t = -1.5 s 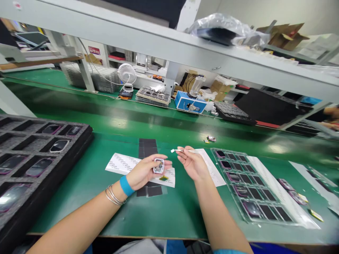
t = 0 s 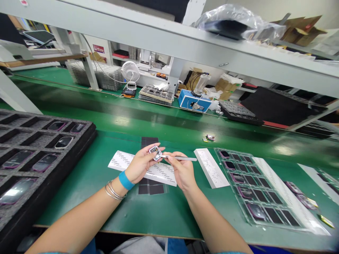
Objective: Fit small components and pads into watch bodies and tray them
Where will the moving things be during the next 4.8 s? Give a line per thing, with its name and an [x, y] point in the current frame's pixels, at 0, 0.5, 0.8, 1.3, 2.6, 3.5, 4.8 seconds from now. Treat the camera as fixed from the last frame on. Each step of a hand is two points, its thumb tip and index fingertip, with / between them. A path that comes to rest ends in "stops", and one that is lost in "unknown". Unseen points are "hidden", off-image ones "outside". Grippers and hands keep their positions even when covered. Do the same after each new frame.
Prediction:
metal tweezers: [181, 158] [181, 158] [184, 158] [166, 159] [273, 181] [213, 134] [164, 162]
silver watch body with battery: [156, 153] [155, 153] [156, 154] [162, 158] [275, 183] [267, 182] [267, 182]
purple watch body with battery: [210, 138] [210, 138] [210, 138] [210, 138] [210, 138] [210, 138] [147, 163]
left hand: [159, 151]/[160, 143] [160, 152]/[160, 144] [162, 155]/[160, 145] [165, 159]/[162, 146] [164, 160]/[160, 145] [153, 151]/[151, 138] [156, 161]/[157, 156]
right hand: [169, 157]/[172, 156] [168, 157]/[171, 157] [173, 156]/[175, 155] [154, 165]/[158, 156] [268, 181]/[272, 181] [215, 140]/[210, 135] [156, 161]/[154, 153]

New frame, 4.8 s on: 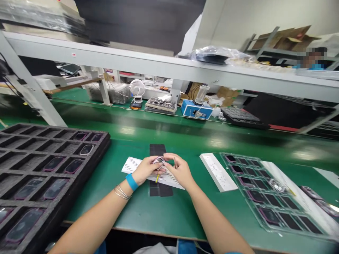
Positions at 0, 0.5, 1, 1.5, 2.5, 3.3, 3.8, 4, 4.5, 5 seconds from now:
metal tweezers: [172, 165] [168, 168] [172, 164] [219, 153] [176, 162] [171, 169] [167, 173] [166, 173] [169, 174] [172, 166]
left hand: [165, 163]/[165, 160] [163, 164]/[165, 159] [162, 163]/[165, 159] [164, 164]/[164, 157] [165, 170]/[167, 158] [162, 167]/[163, 155] [165, 172]/[171, 167] [165, 171]/[171, 168] [164, 167]/[168, 162] [161, 167]/[168, 162]
right hand: [165, 164]/[162, 158] [161, 166]/[159, 165] [161, 167]/[161, 166] [213, 155]/[212, 156] [165, 164]/[164, 163] [171, 166]/[165, 165] [168, 168]/[162, 168] [168, 167]/[162, 168] [168, 167]/[161, 168] [163, 165]/[162, 163]

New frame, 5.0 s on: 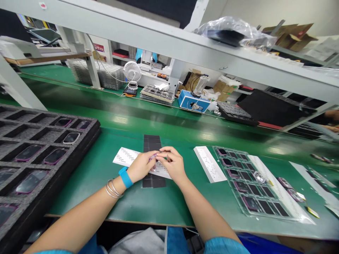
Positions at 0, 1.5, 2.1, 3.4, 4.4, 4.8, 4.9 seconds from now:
metal tweezers: [167, 159] [184, 151] [186, 156] [183, 148] [173, 155] stops
purple watch body with battery: [155, 156] [150, 153] [161, 174] [157, 160] [150, 149] stops
small white adhesive pad: hidden hidden hidden [167, 147] [152, 153] stops
left hand: [155, 158]/[163, 154] [155, 152]/[157, 148] [168, 176]/[170, 165] [162, 158]/[164, 152] [153, 147]/[154, 140] stops
right hand: [158, 157]/[156, 155] [180, 141]/[171, 149] [181, 160]/[180, 158] [177, 147]/[177, 145] [161, 152]/[162, 150] stops

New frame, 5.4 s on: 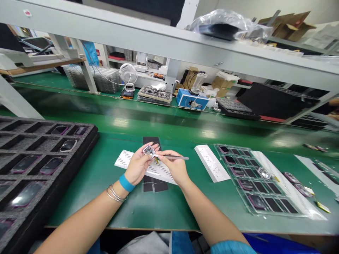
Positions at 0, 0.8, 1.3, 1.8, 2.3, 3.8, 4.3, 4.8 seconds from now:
metal tweezers: [173, 157] [160, 161] [201, 142] [307, 176] [304, 187] [187, 150] [190, 149] [192, 148]
purple watch body with battery: [149, 152] [154, 155] [194, 136] [293, 175] [279, 186] stops
left hand: [154, 155]/[153, 143] [155, 155]/[155, 144] [158, 158]/[156, 143] [159, 158]/[156, 145] [157, 156]/[153, 145] [153, 155]/[154, 149] [156, 172]/[157, 156] unknown
right hand: [159, 156]/[160, 155] [151, 164]/[154, 152] [187, 142]/[190, 133] [289, 180]/[289, 171] [292, 196]/[275, 182] [183, 144]/[189, 155] [180, 146]/[183, 154] [183, 142]/[184, 152]

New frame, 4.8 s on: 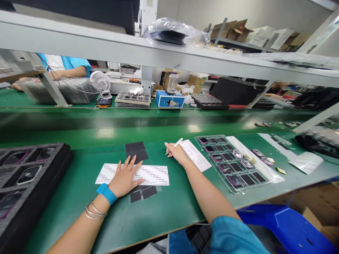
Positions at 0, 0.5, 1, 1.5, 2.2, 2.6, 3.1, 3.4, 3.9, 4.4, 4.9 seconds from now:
right hand: [165, 142]/[167, 151] [165, 142]/[167, 151] [165, 143]/[167, 151] [165, 142]/[167, 151] [165, 142]/[167, 151] [165, 142]/[167, 151] [164, 143]/[167, 151] [164, 143]/[167, 151] [164, 144]/[167, 151] [163, 149]/[165, 147] [164, 144]/[165, 147]

